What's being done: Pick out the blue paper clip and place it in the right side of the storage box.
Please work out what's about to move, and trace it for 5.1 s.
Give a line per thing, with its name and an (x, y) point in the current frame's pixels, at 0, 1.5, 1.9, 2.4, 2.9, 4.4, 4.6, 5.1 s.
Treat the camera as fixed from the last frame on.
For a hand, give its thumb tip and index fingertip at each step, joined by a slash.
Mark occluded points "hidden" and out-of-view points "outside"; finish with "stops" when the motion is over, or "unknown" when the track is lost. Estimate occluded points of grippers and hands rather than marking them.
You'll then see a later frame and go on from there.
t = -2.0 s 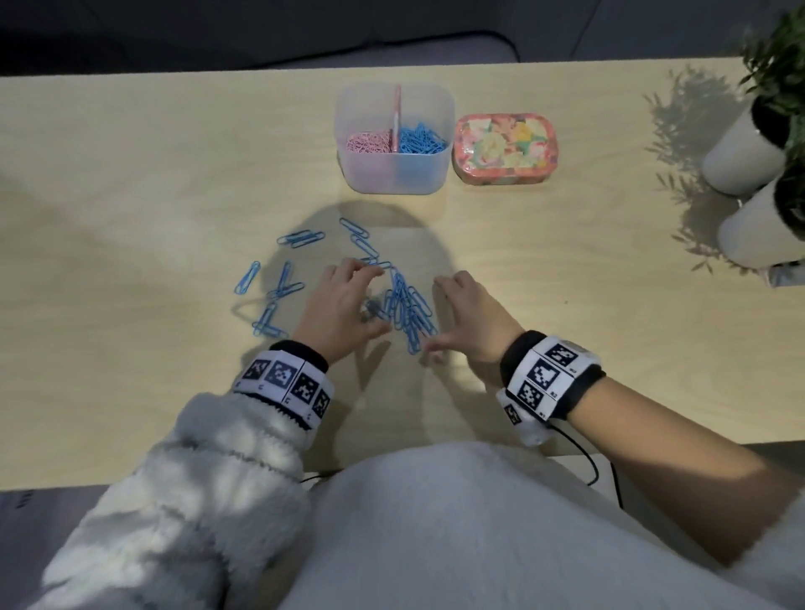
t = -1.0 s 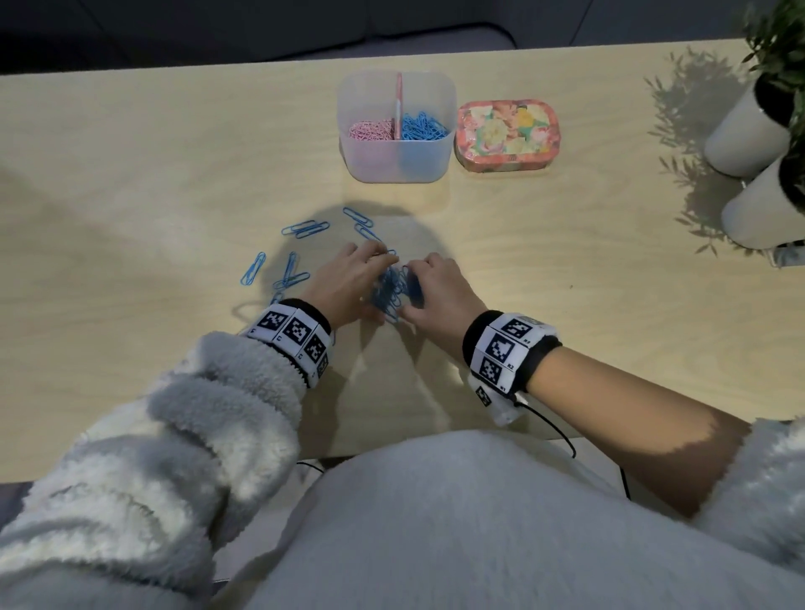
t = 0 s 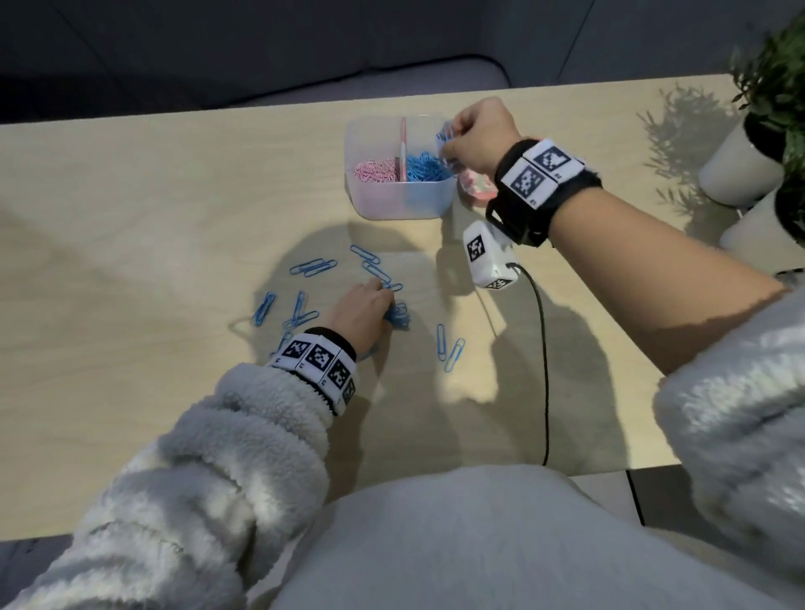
small bunch of blue paper clips: (399, 316) (400, 331) (355, 354) (367, 348) (370, 338) hidden hidden hidden
small bunch of blue paper clips: hidden (362, 299) (362, 299) (353, 308) (406, 299) hidden hidden hidden
small bunch of blue paper clips: (299, 314) (299, 314) (299, 314) (299, 314) (299, 314) hidden hidden (324, 319)
left hand: (382, 312)/(386, 304) (401, 325)/(389, 323) (308, 332)/(320, 326) (362, 354)/(352, 347) (367, 346)/(366, 337) (381, 192)/(390, 185) (308, 280)/(311, 271) (312, 323)/(307, 320)
right hand: (443, 158)/(453, 147) (457, 356)/(449, 357) (422, 304)/(410, 302) (359, 318)/(354, 295) (417, 299)/(414, 296) (434, 345)/(423, 328) (415, 347)/(407, 330) (402, 331)/(400, 328)

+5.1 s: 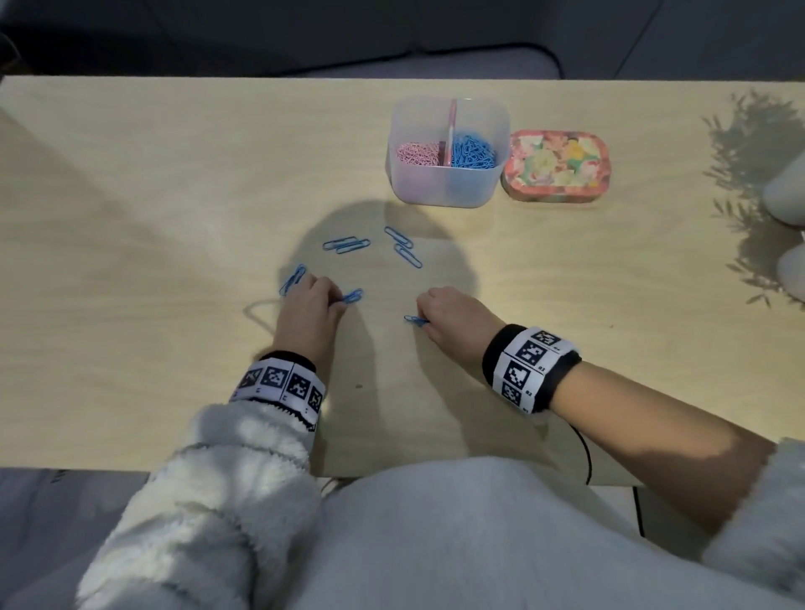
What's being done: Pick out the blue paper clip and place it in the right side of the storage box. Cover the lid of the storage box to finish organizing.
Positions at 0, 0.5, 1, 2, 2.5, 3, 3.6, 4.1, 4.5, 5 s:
translucent divided storage box: (448, 151) (448, 151) (448, 151) (448, 151) (448, 151) (448, 151) (448, 151) (445, 152) (445, 181) (450, 202)
small bunch of blue paper clips: (351, 297) (360, 290) (309, 328) (308, 303) (284, 266) (334, 266) (482, 118) hidden hidden hidden
few blue paper clips: (402, 247) (402, 247) (402, 247) (395, 239) (351, 247) (423, 296) (538, 248) (457, 304) (519, 204) hidden
blue paper clip: (293, 279) (293, 279) (293, 279) (293, 279) (275, 262) hidden hidden hidden hidden hidden
left hand: (340, 300)/(335, 296) (349, 292)/(348, 287) (295, 307)/(298, 307) (313, 303)/(312, 305) (300, 268)/(285, 269) (338, 268)/(328, 270) (487, 118)/(479, 113) (397, 123)/(386, 104) (399, 163)/(404, 162) (403, 183)/(407, 173)
right hand: (428, 317)/(425, 315) (429, 270)/(411, 269) (407, 231)/(405, 222) (379, 205)/(385, 226) (345, 258)/(356, 252) (425, 300)/(432, 298) (532, 233)/(523, 238) (453, 310)/(465, 308) (501, 219)/(503, 217) (516, 138)/(495, 155)

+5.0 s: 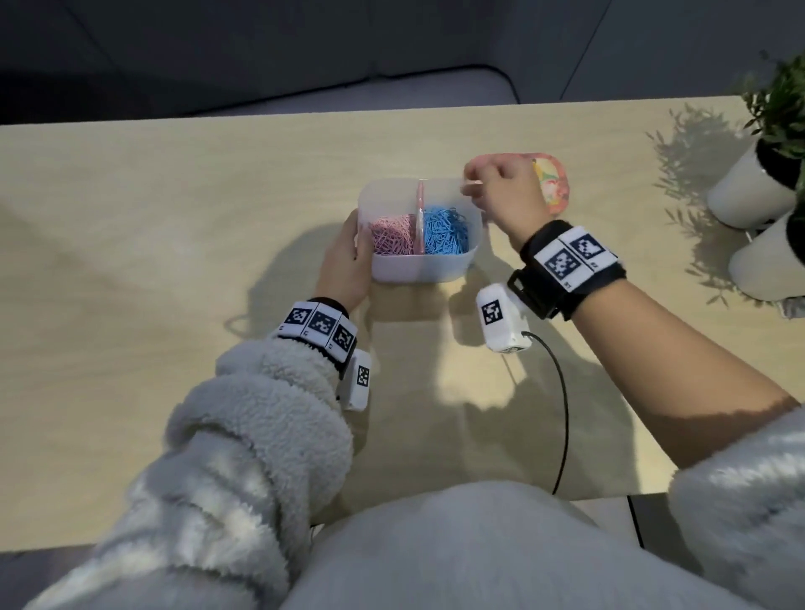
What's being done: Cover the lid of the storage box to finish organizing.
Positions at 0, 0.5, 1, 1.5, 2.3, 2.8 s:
translucent divided storage box: (420, 230) (422, 237) (418, 241) (421, 266) (421, 276) (420, 275)
pink floral lid: (535, 181) (514, 199) (536, 232) (426, 201) (422, 224) (419, 221)
left hand: (372, 217)/(375, 206) (370, 233)/(367, 218) (369, 237)/(366, 228) (356, 181)/(377, 206) (360, 193)/(376, 201) (364, 186)/(384, 199)
right hand: (477, 167)/(459, 184) (515, 211)/(537, 202) (567, 226)/(591, 213) (495, 168)/(485, 147) (464, 201)/(459, 180) (473, 197)/(458, 181)

